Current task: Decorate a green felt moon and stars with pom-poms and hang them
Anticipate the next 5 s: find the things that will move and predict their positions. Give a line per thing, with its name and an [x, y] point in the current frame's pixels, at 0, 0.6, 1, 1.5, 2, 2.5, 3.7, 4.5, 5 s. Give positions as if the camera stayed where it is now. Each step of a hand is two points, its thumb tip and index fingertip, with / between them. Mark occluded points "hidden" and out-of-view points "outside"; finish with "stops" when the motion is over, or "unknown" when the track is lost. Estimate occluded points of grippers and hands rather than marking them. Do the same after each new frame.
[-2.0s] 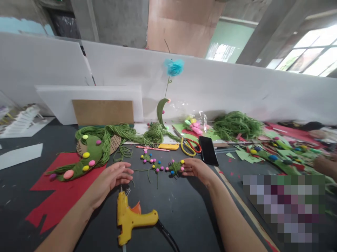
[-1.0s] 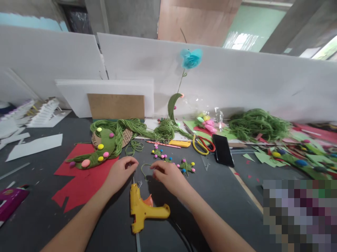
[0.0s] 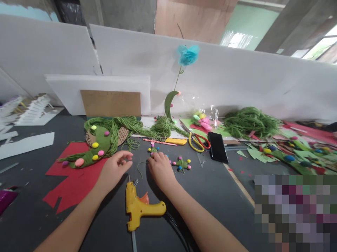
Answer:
green star with pom-pom tips: [153, 148] [153, 148] [153, 148] [152, 149] [145, 157] [134, 165] [130, 161] [126, 155] [129, 156]
green star with pom-pom tips: hidden hidden hidden hidden [151, 164] [145, 173] [144, 166] [153, 163] [152, 163]
short green yarn strand: [139, 167] [145, 168] [156, 167] [156, 169] [143, 185] [144, 187] hidden [145, 184] [145, 184]
left hand: [132, 162]/[133, 157] [144, 169]/[143, 172] [135, 161]/[132, 165] [134, 159]/[133, 164] [136, 157]/[137, 161] [137, 164]/[137, 159] [135, 161]/[133, 156] [130, 156]/[127, 154] [132, 158]/[130, 153]
right hand: [150, 164]/[147, 166] [149, 163]/[146, 165] [161, 156]/[158, 158] [156, 156]/[152, 141] [149, 161]/[147, 138] [150, 167]/[145, 150] [146, 173]/[142, 150] [150, 167]/[148, 147] [155, 158]/[153, 156]

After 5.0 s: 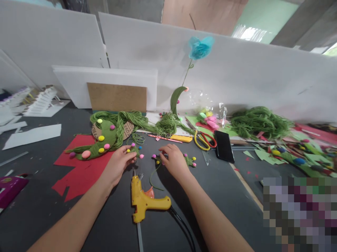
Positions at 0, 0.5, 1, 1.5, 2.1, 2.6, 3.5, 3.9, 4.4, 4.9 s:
green star with pom-pom tips: [135, 150] [136, 150] [135, 150] [138, 152] [136, 150] [125, 143] [123, 141] [125, 142] [130, 144] [140, 157]
green star with pom-pom tips: [157, 159] hidden hidden hidden [169, 152] stops
left hand: [139, 152]/[136, 148] [138, 152]/[136, 149] [139, 152]/[136, 148] [141, 155]/[140, 151] [138, 153]/[136, 150] [126, 145]/[124, 143] [125, 145]/[122, 143] [126, 145]/[122, 141] [130, 148]/[126, 145] [143, 162]/[140, 153]
right hand: [161, 153]/[158, 152] [152, 157]/[153, 157] [151, 156]/[152, 157] [145, 157]/[146, 153] [167, 146]/[166, 141] [157, 165]/[157, 147] [127, 177]/[129, 175] [116, 167]/[112, 163] [157, 163]/[154, 162] [158, 173]/[156, 172]

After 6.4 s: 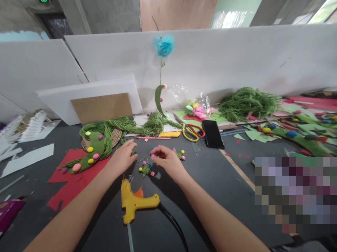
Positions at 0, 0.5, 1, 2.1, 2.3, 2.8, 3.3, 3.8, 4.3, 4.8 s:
yellow hot glue gun: [134, 202] [134, 202] [132, 202] [172, 176] [172, 183] [173, 181] [174, 183] [172, 182] [182, 164] [176, 166]
small purple pom-pom: [153, 155] [149, 161] [124, 153] [134, 168] [136, 170] [137, 171] [138, 172] [137, 172] [141, 171] [143, 173]
left hand: [135, 154]/[138, 148] [150, 159]/[149, 158] [125, 153]/[125, 150] [134, 166]/[135, 165] [136, 168]/[138, 165] [138, 168]/[138, 169] [138, 170]/[138, 169] [139, 170]/[139, 169] [141, 172]/[142, 171] [142, 176]/[144, 174]
right hand: [152, 158]/[152, 155] [148, 164]/[145, 159] [141, 208]/[137, 199] [161, 178]/[157, 184] [157, 187]/[159, 189] [160, 183]/[164, 187] [160, 184]/[159, 180] [158, 182]/[162, 191] [166, 161]/[167, 168] [165, 165]/[160, 162]

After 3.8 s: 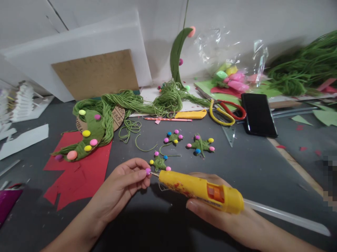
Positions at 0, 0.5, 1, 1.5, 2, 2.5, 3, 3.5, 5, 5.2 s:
yellow hot glue gun: [203, 192] [223, 166] [211, 166] [209, 167] [210, 168] [203, 160] [165, 198] [119, 207] [130, 211] [130, 211]
small purple pom-pom: [148, 172] [153, 168] [156, 170] [156, 170] [156, 170] [155, 169] stops
left hand: [150, 171]/[150, 169] [153, 170]/[154, 170] [154, 174]/[157, 171] [154, 174]/[159, 171] [154, 175]/[159, 169] [153, 173]/[150, 174] [121, 154]/[123, 158] [110, 157]/[115, 160] [140, 178]/[146, 161] [143, 178]/[147, 157]
right hand: [185, 199]/[191, 213] [199, 165]/[197, 173] [195, 170]/[184, 161] [194, 173]/[181, 156] [196, 173]/[183, 159] [189, 172]/[188, 174] [175, 218]/[164, 206] [126, 224]/[122, 202] [174, 171]/[171, 166] [175, 170]/[171, 166]

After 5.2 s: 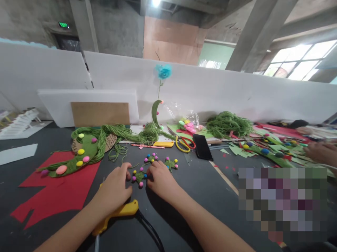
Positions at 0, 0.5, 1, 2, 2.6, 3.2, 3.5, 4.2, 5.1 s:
green star with pom-pom tips: [140, 176] [140, 176] [138, 175] [140, 178] [137, 171] [124, 162] [109, 149] [131, 163] [134, 165]
small purple pom-pom: [134, 178] [134, 178] [133, 177] [136, 181] [130, 178] [118, 167] [106, 156] [129, 172] [137, 173]
short green yarn strand: [129, 163] [129, 163] [129, 163] [129, 163] [134, 168] [139, 173] [141, 174] [140, 177] [147, 179]
left hand: [126, 185]/[131, 169] [124, 184]/[132, 168] [125, 170]/[131, 159] [126, 172]/[130, 163] [138, 170]/[135, 161] [127, 162]/[128, 155] [109, 149]/[108, 145] [129, 163]/[127, 158] [132, 166]/[127, 160]
right hand: [151, 179]/[148, 177] [149, 179]/[147, 176] [139, 181]/[140, 174] [143, 181]/[139, 166] [144, 173]/[142, 156] [151, 157]/[147, 159] [150, 158]/[149, 163] [149, 167]/[144, 168] [135, 179]/[141, 171]

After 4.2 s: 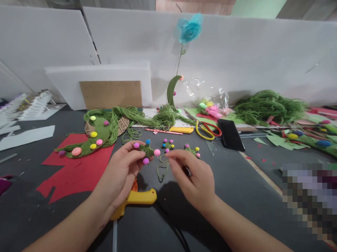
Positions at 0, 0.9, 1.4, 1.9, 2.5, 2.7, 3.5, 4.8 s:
green star with pom-pom tips: [147, 151] [151, 154] [154, 156] [153, 156] [153, 156] [153, 156] [152, 155] [152, 154]
small purple pom-pom: [146, 161] [155, 163] [159, 165] [159, 164] [159, 163] [159, 163] hidden hidden
short green yarn strand: [160, 169] [168, 172] [170, 171] [168, 170] [169, 171] [170, 171] hidden hidden
left hand: [146, 152]/[143, 146] [150, 156]/[144, 147] [154, 157]/[145, 151] stops
right hand: [172, 159]/[165, 159] [154, 171]/[162, 163] [160, 169]/[161, 165] [160, 168]/[161, 158] [159, 165]/[158, 161] [158, 167]/[158, 158] [158, 167]/[155, 162] [159, 166]/[151, 159]

